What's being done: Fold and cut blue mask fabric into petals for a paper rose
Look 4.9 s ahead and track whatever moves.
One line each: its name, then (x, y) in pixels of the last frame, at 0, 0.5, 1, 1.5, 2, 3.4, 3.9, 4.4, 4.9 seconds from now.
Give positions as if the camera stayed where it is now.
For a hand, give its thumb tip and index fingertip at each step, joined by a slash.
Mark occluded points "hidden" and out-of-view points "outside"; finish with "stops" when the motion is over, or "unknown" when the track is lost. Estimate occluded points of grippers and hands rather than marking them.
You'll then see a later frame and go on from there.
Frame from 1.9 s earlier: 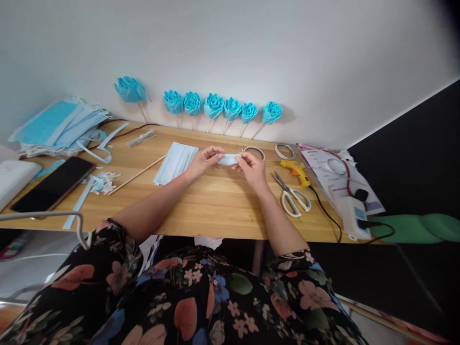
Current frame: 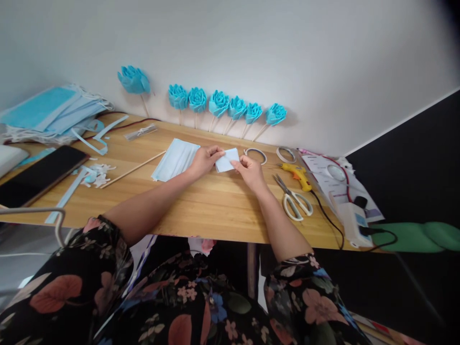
small blue and white mask fabric piece: (228, 160) (228, 157) (229, 157) (224, 161) (226, 170) (223, 158) (226, 159) (227, 158) (226, 154)
left hand: (226, 152)/(223, 158) (227, 150)/(223, 155) (225, 154)/(225, 154) (216, 152)/(218, 154) (224, 160)/(224, 163) (224, 150)/(220, 154) (233, 155)/(227, 159) (229, 158)/(224, 163) (230, 153)/(226, 160)
right hand: (231, 160)/(238, 169) (236, 155)/(235, 161) (236, 157)/(235, 161) (238, 160)/(231, 159) (229, 165)/(230, 175) (240, 154)/(232, 163) (230, 162)/(231, 169) (230, 161)/(231, 169) (231, 163)/(230, 165)

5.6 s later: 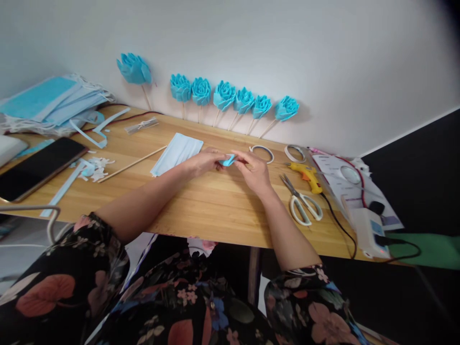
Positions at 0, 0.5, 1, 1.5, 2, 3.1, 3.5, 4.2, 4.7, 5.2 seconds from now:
small blue and white mask fabric piece: (228, 161) (237, 152) (232, 154) (231, 155) (233, 160) (228, 148) (229, 151) (233, 155) (229, 157) (228, 158)
left hand: (233, 157)/(229, 162) (231, 147)/(229, 155) (238, 159)/(236, 151) (232, 143)/(231, 154) (238, 157)/(232, 158) (228, 142)/(219, 147) (232, 147)/(224, 150) (235, 156)/(232, 146) (234, 156)/(232, 142) unknown
right hand: (234, 162)/(229, 152) (243, 153)/(242, 152) (239, 156)/(238, 155) (239, 156)/(236, 155) (239, 158)/(235, 154) (243, 153)/(240, 148) (234, 156)/(233, 156) (236, 158)/(236, 152) (235, 162)/(231, 152) (234, 161)/(231, 140)

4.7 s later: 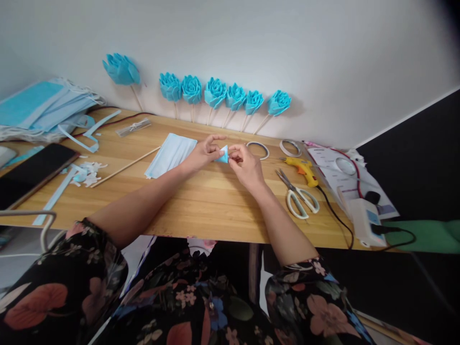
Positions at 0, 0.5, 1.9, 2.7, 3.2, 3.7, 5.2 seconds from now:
small blue and white mask fabric piece: (224, 155) (223, 156) (225, 154) (226, 157) (230, 150) (235, 147) (228, 146)
right hand: (229, 160)/(225, 150) (229, 159)/(224, 138) (231, 156)/(229, 149) (233, 158)/(227, 146) (234, 152)/(237, 156) (237, 151)/(239, 154) (231, 151)/(230, 157)

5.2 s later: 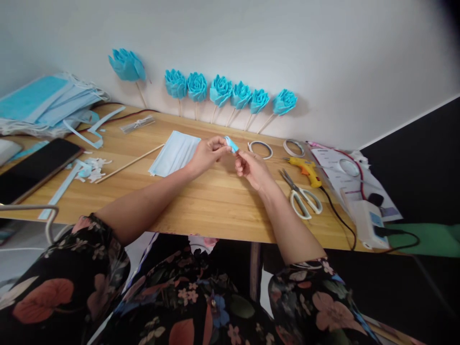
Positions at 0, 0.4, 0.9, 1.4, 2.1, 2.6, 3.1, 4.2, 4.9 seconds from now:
left hand: (234, 149)/(227, 150) (234, 145)/(224, 147) (235, 148)/(226, 151) (233, 143)/(231, 149) (231, 152)/(228, 153) (227, 141)/(225, 143) (233, 147)/(230, 141) (234, 152)/(233, 145) (233, 146)/(234, 149)
right hand: (235, 150)/(234, 156) (237, 149)/(234, 148) (231, 151)/(235, 154) (236, 147)/(238, 156) (234, 151)/(236, 160) (239, 149)/(241, 149) (235, 154)/(234, 151) (235, 152)/(234, 154) (232, 155)/(231, 155)

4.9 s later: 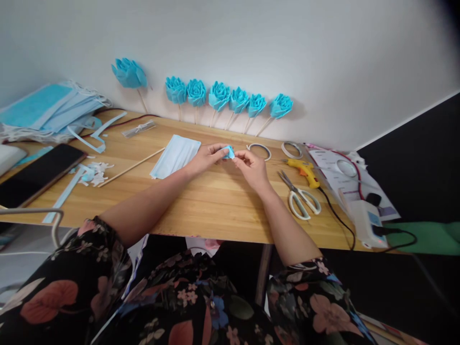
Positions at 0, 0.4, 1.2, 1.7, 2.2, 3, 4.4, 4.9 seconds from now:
left hand: (232, 149)/(233, 151) (231, 150)/(232, 148) (235, 155)/(236, 157) (238, 161)/(238, 159) (234, 157)/(234, 150) (228, 145)/(231, 143) (228, 147)/(223, 154) (227, 141)/(224, 148)
right hand: (232, 158)/(230, 157) (231, 160)/(228, 154) (231, 158)/(231, 158) (231, 158)/(233, 153) (236, 153)/(235, 151) (247, 155)/(245, 154) (242, 156)/(242, 159) (242, 156)/(243, 158)

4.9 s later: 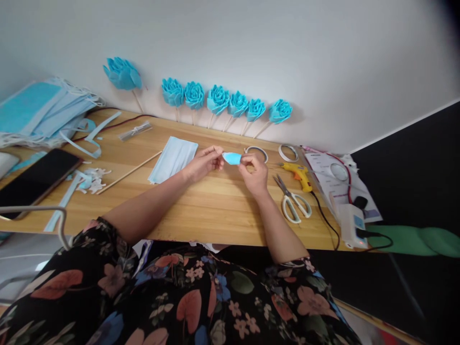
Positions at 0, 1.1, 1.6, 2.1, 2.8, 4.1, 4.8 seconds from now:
small blue and white mask fabric piece: (231, 158) (235, 153) (231, 158) (224, 150) (222, 156) (222, 158) (219, 165)
left hand: (225, 149)/(222, 155) (223, 149)/(217, 156) (227, 158)/(229, 149) (209, 137)/(217, 138) (221, 160)/(227, 148) (224, 155)/(229, 151) (225, 155)/(226, 145)
right hand: (240, 163)/(240, 165) (238, 159)/(240, 161) (236, 160)/(238, 165) (231, 151)/(233, 155) (227, 154)/(229, 162) (228, 153)/(225, 163) (223, 156)/(227, 160)

